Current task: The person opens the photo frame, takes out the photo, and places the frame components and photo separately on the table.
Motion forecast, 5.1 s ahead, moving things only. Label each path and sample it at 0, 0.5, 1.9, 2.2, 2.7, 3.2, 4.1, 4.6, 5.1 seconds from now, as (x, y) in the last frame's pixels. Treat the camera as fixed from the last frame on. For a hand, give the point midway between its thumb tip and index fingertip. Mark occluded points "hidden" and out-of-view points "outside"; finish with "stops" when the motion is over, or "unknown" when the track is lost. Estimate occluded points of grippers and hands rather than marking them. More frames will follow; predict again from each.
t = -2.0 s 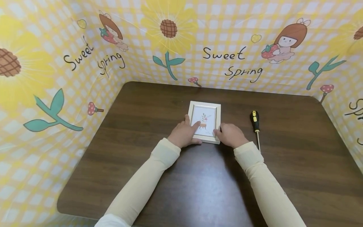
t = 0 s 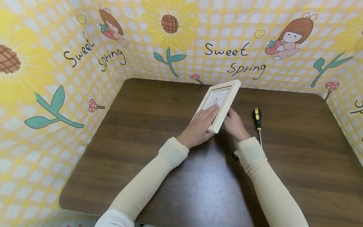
white photo frame: (218, 105) (227, 107) (227, 106) (227, 107) (224, 108) (223, 108) (222, 109) (219, 112) (216, 114)
left hand: (211, 119) (214, 122) (211, 121) (214, 125) (213, 127) (212, 123) (204, 115) (200, 113) (195, 109)
right hand: (214, 108) (215, 106) (220, 103) (221, 105) (220, 105) (219, 106) (213, 114) (209, 117) (206, 118)

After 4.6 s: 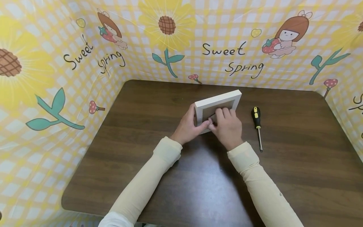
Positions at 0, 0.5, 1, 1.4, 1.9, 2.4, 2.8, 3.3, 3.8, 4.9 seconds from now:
white photo frame: (217, 111) (215, 113) (216, 113) (216, 114) (215, 113) (213, 114) (213, 113) (212, 112) (210, 111) (210, 116)
left hand: (199, 112) (193, 109) (195, 110) (196, 111) (195, 110) (193, 109) (192, 107) (188, 108) (186, 108) (190, 112)
right hand: (208, 117) (205, 118) (207, 118) (208, 118) (229, 100) (223, 101) (227, 100) (224, 109) (223, 107) (216, 112)

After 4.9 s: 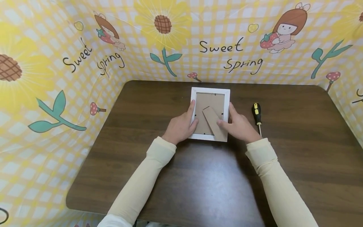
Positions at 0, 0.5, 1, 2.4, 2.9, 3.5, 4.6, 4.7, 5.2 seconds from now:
white photo frame: (209, 114) (209, 117) (207, 122) (207, 127) stops
black and yellow screwdriver: (258, 120) (258, 120) (258, 120) (258, 120) (258, 120) (258, 119) (250, 103) (251, 99) (251, 93)
left hand: (189, 110) (191, 112) (190, 118) (191, 123) stops
right hand: (215, 110) (217, 112) (214, 119) (215, 122) (240, 107) (249, 103) (254, 89) (255, 87) (255, 83)

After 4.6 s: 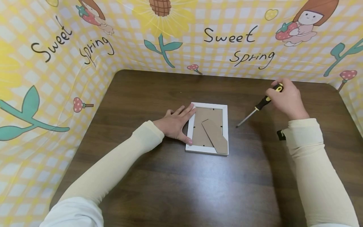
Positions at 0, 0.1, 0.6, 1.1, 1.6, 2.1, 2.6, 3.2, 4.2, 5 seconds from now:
black and yellow screwdriver: (260, 106) (261, 102) (263, 95) (249, 103) (232, 111) (225, 116) (224, 118) stops
right hand: (263, 88) (265, 86) (267, 83) (252, 89) (234, 100) (229, 106) (229, 109) (227, 109) (225, 111) (226, 113)

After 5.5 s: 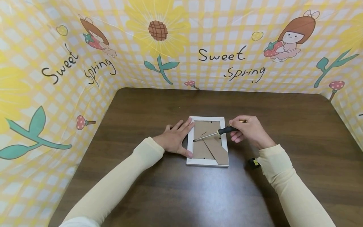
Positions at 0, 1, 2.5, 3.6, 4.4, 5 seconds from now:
black and yellow screwdriver: (221, 132) (219, 129) (199, 128) (208, 129) (223, 125) (221, 137)
right hand: (223, 124) (218, 122) (190, 117) (200, 122) (219, 125) (221, 144)

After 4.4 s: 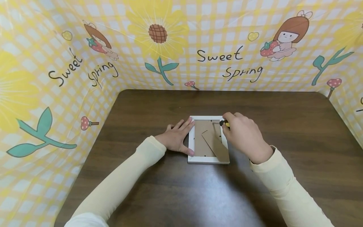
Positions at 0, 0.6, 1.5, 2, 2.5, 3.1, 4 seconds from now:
black and yellow screwdriver: (222, 123) (221, 135) (217, 136) (217, 138) stops
right hand: (218, 123) (221, 142) (215, 147) (212, 148) (211, 143) stops

